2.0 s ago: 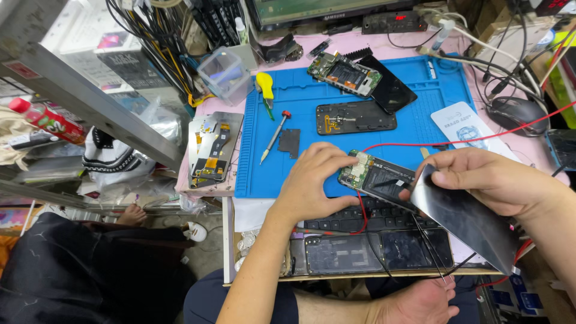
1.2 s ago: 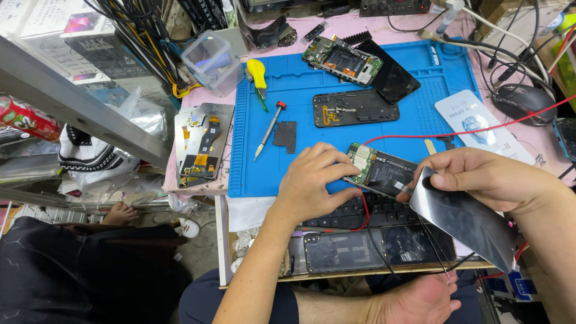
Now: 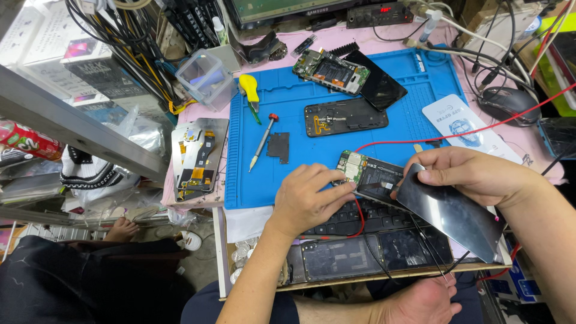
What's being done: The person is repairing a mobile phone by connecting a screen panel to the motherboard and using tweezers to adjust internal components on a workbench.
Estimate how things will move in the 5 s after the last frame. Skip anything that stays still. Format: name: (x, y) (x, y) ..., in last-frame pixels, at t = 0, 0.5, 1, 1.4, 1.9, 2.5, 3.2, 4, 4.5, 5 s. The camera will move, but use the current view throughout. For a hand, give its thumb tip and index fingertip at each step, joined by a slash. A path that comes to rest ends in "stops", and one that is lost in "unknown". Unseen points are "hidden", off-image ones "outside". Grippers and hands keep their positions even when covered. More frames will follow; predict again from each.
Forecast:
smartphone in a yellowish case: (414, 248) (414, 248) (414, 248) (414, 248) (414, 248) (414, 248) (414, 248) (414, 248) (414, 248) (421, 258)
dark gray phone frame: (340, 257) (340, 257) (340, 257) (340, 257) (340, 257) (340, 257) (348, 267) (282, 265) (277, 268) (277, 268)
left hand: (352, 200)/(352, 187) (350, 195)/(353, 183) (354, 196)/(353, 185) (353, 196)/(354, 185) (355, 198)/(353, 185) (353, 187)/(356, 171) (327, 254)/(325, 247) (254, 257)/(248, 251) (419, 306)/(415, 268) (462, 285)/(445, 250)
right hand: (417, 175)/(403, 185) (422, 180)/(407, 184) (424, 180)/(408, 183) (423, 178)/(407, 180) (420, 176)/(401, 180) (428, 176)/(410, 184) (425, 175)/(408, 178) (425, 174)/(408, 175) stops

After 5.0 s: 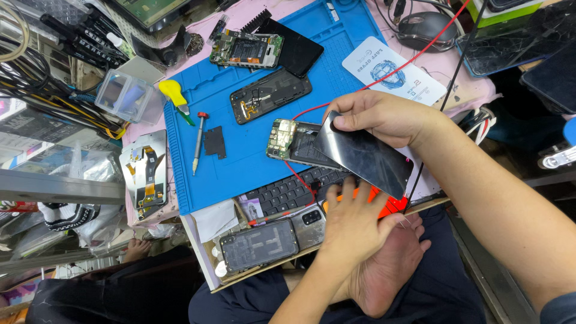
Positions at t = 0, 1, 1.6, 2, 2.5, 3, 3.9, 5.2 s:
black screen panel: (364, 155) (362, 154) (367, 150) (365, 145) (369, 145) (367, 142) (377, 137) (323, 121)
smartphone in a yellowish case: (367, 202) (367, 204) (303, 219) (262, 219) (263, 230) (266, 220) (274, 214) (209, 231)
left hand: (401, 216)/(384, 188) (340, 215)/(321, 206) (271, 201)/(277, 201) (260, 186)/(262, 183) (245, 208)/(243, 198) (264, 247)/(227, 227) (254, 221)/(247, 202) (191, 247)/(185, 232)
right hand: (335, 120)/(326, 127) (334, 122)/(323, 126) (336, 119)/(325, 125) (331, 112)/(323, 122) (336, 112)/(327, 120) (334, 111)/(326, 116) (345, 104)/(335, 113) (277, 106)/(280, 99)

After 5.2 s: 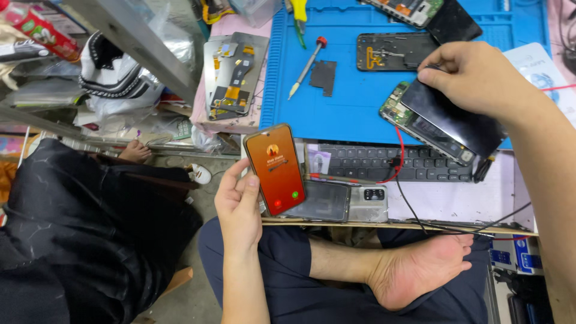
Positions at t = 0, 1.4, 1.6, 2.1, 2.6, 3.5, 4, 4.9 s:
dark gray phone frame: (317, 201) (312, 206) (307, 200) (333, 203) (359, 212) (384, 208) stops
silver-backed smartphone: (366, 203) (366, 208) (360, 210) (363, 210) (358, 175) (354, 188) (352, 184) (370, 191)
left hand: (254, 176)/(250, 158) (282, 202)/(274, 195) (274, 201)/(267, 192) (304, 209)/(297, 187) (328, 202)/(323, 170) (331, 191)/(332, 178) (333, 192)/(329, 174) (461, 244)/(480, 239)
right hand: (424, 76)/(425, 70) (378, 201)/(384, 191) (387, 199)/(388, 190) (403, 198)/(398, 192) (378, 142)/(376, 156) (371, 165)/(369, 155) (425, 195)/(413, 177) (464, 141)/(496, 80)

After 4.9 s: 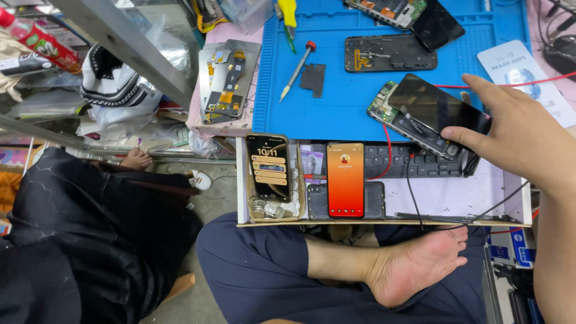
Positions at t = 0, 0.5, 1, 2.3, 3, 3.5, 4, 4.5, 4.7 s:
black screen panel: (440, 111) (440, 110) (444, 105) (461, 85) (457, 101) (483, 173) (483, 197) (484, 203) (495, 206)
left hand: (453, 237)/(473, 232) (460, 232)/(473, 232) (446, 239)/(466, 240) (365, 150)/(370, 125) (386, 114)/(383, 86) (431, 125)/(450, 105) (398, 126)/(432, 109) (360, 190)/(363, 168) (357, 236)/(356, 215)
right hand: (447, 137)/(472, 78) (446, 135)/(457, 79) (446, 139)/(459, 85) (463, 132)/(476, 84) (461, 144)/(474, 88) (501, 185)/(468, 156) (489, 183)/(452, 130) (498, 182)/(475, 180) (508, 183)/(489, 183)

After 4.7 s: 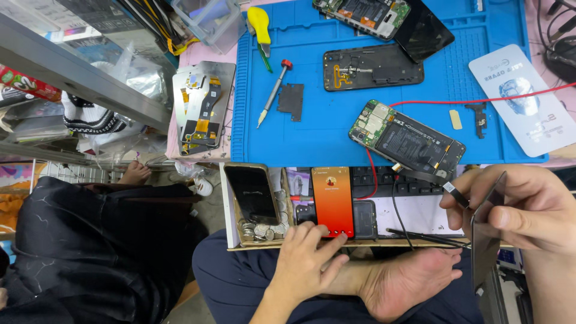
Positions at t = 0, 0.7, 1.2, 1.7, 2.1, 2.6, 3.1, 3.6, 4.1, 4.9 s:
black screen panel: (486, 237) (530, 170) (467, 174) (458, 171) stops
opened phone with green motherboard: (407, 142) (407, 142) (407, 142) (401, 135) (399, 134) stops
left hand: (345, 259)/(343, 237) (320, 222)/(327, 202) (352, 170)/(357, 137) (360, 167)/(366, 131) (360, 163)/(362, 128) (363, 164)/(369, 134) (361, 162)/(362, 130) (362, 163)/(371, 134) (366, 164)/(373, 135) (361, 163)/(371, 131)
right hand: (501, 214)/(481, 210) (526, 119)/(507, 119) (454, 152)/(432, 150) (440, 142)/(426, 148) (442, 142)/(428, 146) (436, 146)/(423, 149) (437, 145)/(424, 149) (435, 144)/(423, 149) (435, 144)/(424, 150) (435, 139)/(420, 146)

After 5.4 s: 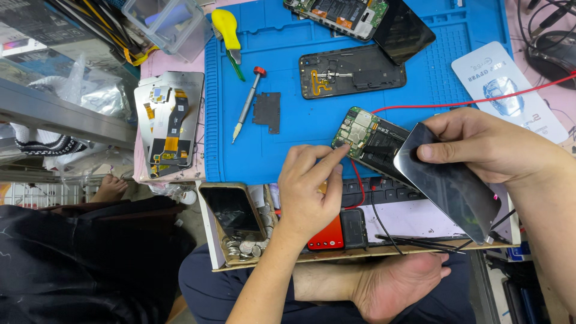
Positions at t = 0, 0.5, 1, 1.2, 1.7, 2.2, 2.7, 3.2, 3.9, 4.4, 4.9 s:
left hand: (338, 167)/(346, 146) (337, 170)/(350, 149) (339, 180)/(359, 154) (343, 181)/(358, 153) (346, 181)/(357, 155) (333, 171)/(349, 150) (334, 173)/(354, 149) (335, 173)/(354, 148) (336, 179)/(359, 153) (333, 172)/(357, 145) (334, 172)/(356, 149)

